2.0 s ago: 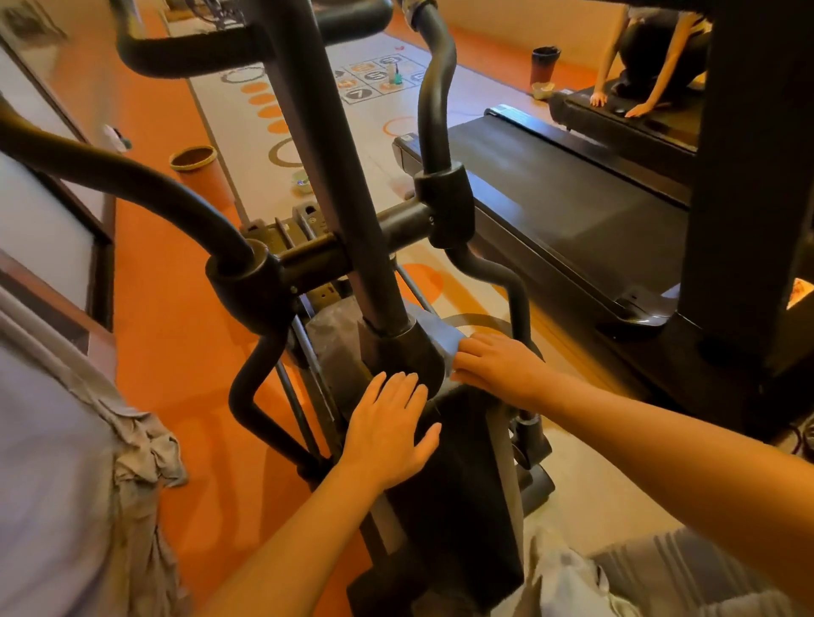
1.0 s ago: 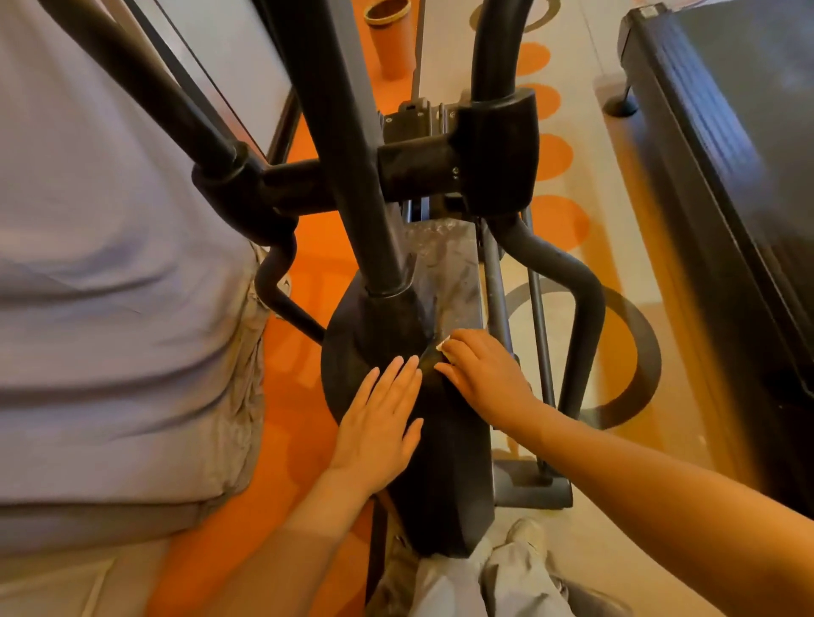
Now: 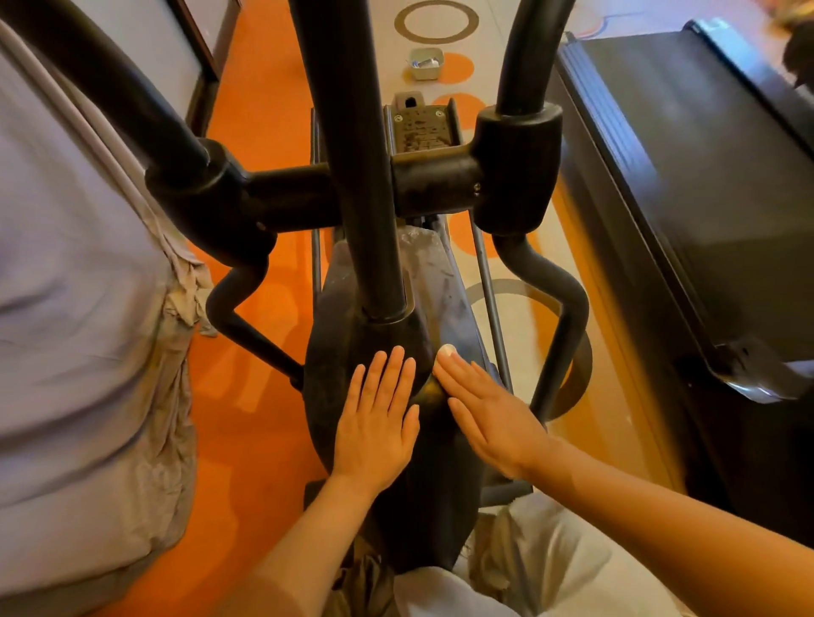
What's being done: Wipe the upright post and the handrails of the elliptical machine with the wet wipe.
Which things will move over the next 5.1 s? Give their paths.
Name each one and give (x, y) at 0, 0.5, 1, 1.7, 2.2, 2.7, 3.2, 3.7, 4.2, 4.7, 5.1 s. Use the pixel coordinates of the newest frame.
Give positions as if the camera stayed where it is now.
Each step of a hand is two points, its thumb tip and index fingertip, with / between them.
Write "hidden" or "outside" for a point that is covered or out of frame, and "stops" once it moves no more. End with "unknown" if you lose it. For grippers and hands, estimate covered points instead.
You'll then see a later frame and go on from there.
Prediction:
white wet wipe: (448, 351) (452, 323) (454, 301) (436, 291) (442, 325) (443, 366) (442, 326) (438, 340) (429, 303) (436, 287) (438, 300)
left hand: (413, 406)/(403, 354) (429, 396)/(404, 353) (446, 400)/(418, 368) (449, 398)/(419, 368) (450, 400)/(423, 367) (440, 408)/(408, 373) (436, 410)/(406, 377) (436, 411)/(407, 377) (430, 415)/(404, 380) stops
right hand: (450, 396)/(437, 357) (458, 348)/(447, 318) (458, 330)/(443, 301) (434, 319)/(420, 295) (463, 350)/(432, 328) (471, 418)/(437, 385) (450, 359)/(424, 335) (447, 356)/(436, 326) (415, 353)/(420, 296) (417, 308)/(403, 289) (418, 318)/(407, 309)

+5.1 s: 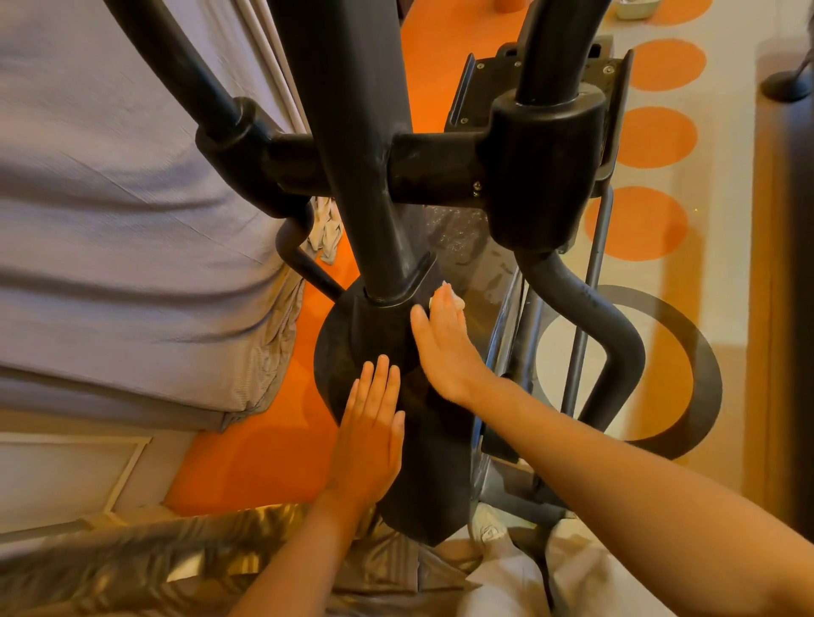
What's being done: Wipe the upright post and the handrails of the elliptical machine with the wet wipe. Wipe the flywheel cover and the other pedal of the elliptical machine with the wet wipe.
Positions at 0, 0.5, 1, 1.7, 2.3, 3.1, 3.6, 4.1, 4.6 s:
white wet wipe: (449, 296) (456, 292) (451, 334) (460, 337) (434, 397) (484, 418) hidden hidden hidden
left hand: (399, 404)/(391, 364) (399, 407)/(392, 364) (399, 402)/(391, 364) (410, 416)/(402, 374) (417, 426)/(405, 383) (484, 506)/(451, 471) (541, 528)/(507, 492) (642, 535)/(602, 478) (788, 416)/(727, 359)
right hand: (411, 309)/(422, 296) (413, 303)/(430, 293) (445, 368)/(435, 346) (461, 345)/(468, 307) (451, 404)/(430, 373) (500, 420)/(485, 411) (581, 479)/(578, 473) (703, 465)/(714, 466) outside/(807, 358)

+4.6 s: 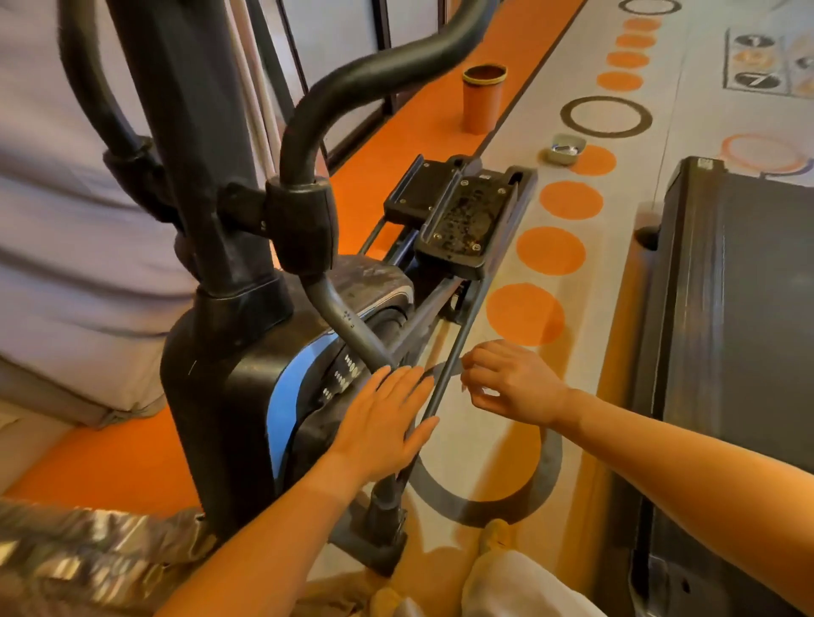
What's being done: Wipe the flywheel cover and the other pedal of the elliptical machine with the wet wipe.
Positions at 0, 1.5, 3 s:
left hand: (435, 414)/(427, 378) (473, 277)/(441, 277) (376, 393)/(353, 416)
right hand: (467, 387)/(466, 382) (466, 239)/(461, 247) (362, 382)/(349, 391)

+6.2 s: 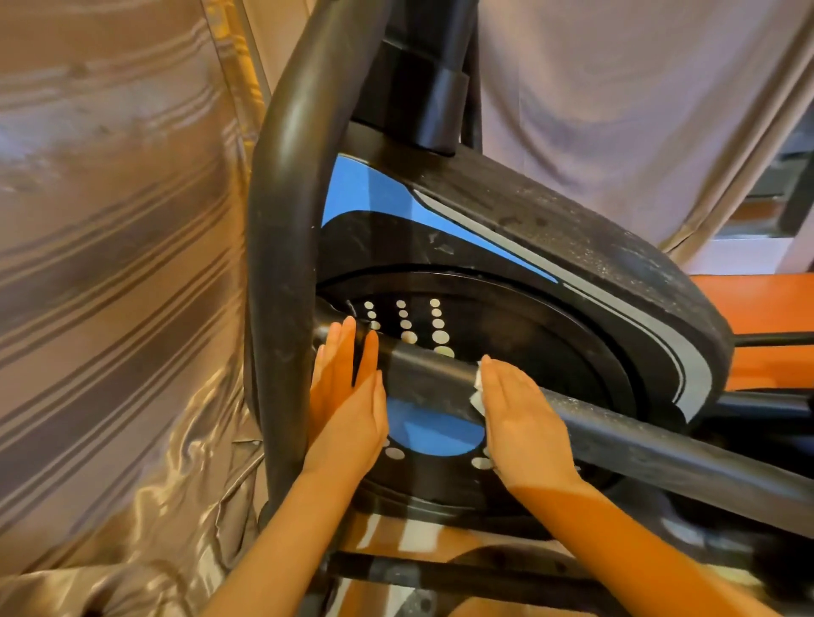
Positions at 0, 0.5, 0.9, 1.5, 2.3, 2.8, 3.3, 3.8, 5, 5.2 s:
white wet wipe: (480, 392) (415, 376) (497, 397) hidden hidden hidden hidden (640, 429) (638, 427) (709, 466)
left hand: (378, 363)/(364, 325) (385, 368)/(364, 330) (383, 370)/(372, 331) (381, 374)/(373, 331) (480, 414)/(468, 365) (479, 413)/(470, 363) (481, 410)/(469, 364) (482, 410)/(468, 364) (505, 417)/(481, 368) (532, 433)/(513, 384)
right hand: (485, 458)/(485, 373) (439, 420)/(425, 353) (505, 444)/(502, 387) (465, 383)/(464, 367) (516, 417)/(512, 378) (506, 428)/(526, 380) (569, 439)/(600, 411) (636, 445)/(645, 428) (608, 478)/(620, 422) (697, 487)/(709, 462)

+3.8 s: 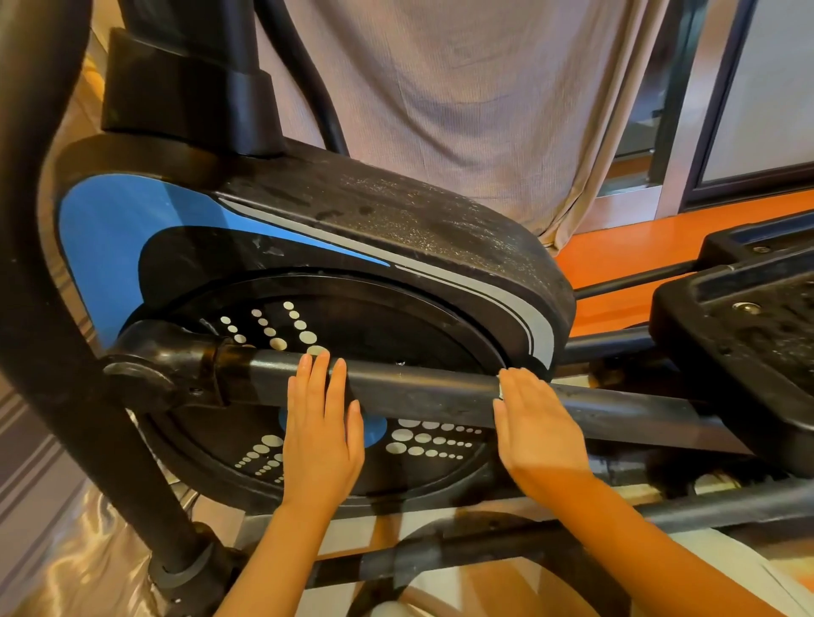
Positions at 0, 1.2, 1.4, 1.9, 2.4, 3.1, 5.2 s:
white wet wipe: (502, 385) (502, 384) (567, 404) (562, 407) (577, 401) (614, 426) (550, 433)
left hand: (352, 400)/(336, 359) (376, 402)/(349, 361) (404, 411)/(382, 369) (415, 412)/(388, 370) (417, 412)/(389, 370) (415, 414)/(386, 371) (407, 411)/(385, 365)
right hand: (497, 401)/(509, 383) (483, 436)/(486, 382) (557, 426)/(570, 401) (576, 413)/(578, 361) (567, 410)/(595, 372) (584, 408)/(637, 426) (494, 403)/(545, 410)

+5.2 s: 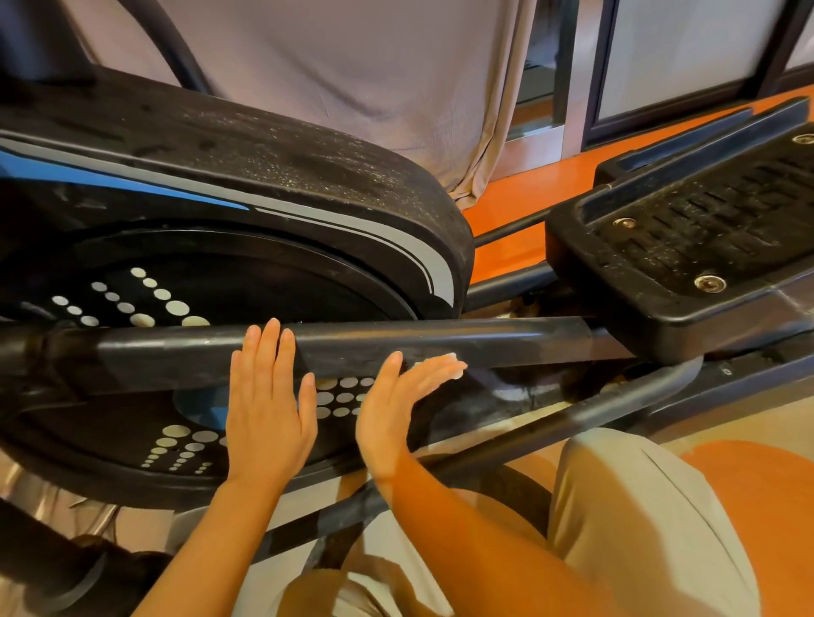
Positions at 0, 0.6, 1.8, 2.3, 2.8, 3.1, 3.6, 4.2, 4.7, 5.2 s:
white wet wipe: (454, 368) (411, 360) (326, 357) (255, 364) (219, 374) (175, 367) (142, 330) (150, 342) (200, 493) (209, 547)
left hand: (306, 371)/(276, 327) (293, 378)/(281, 329) (276, 388)/(279, 333) (157, 390)/(94, 344) (133, 401)/(87, 347) (127, 409)/(86, 349) (126, 406)/(88, 350) (153, 422)/(123, 374) (191, 570)/(174, 536) outside/(182, 587)
right hand: (396, 348)/(451, 347) (445, 391)/(409, 362) (369, 380)/(326, 354) (293, 407)/(251, 362) (260, 418)/(211, 378) (222, 412)/(174, 366) (166, 390)/(147, 336) (173, 360)/(150, 337) (227, 495)/(173, 478) (251, 587)/(230, 567)

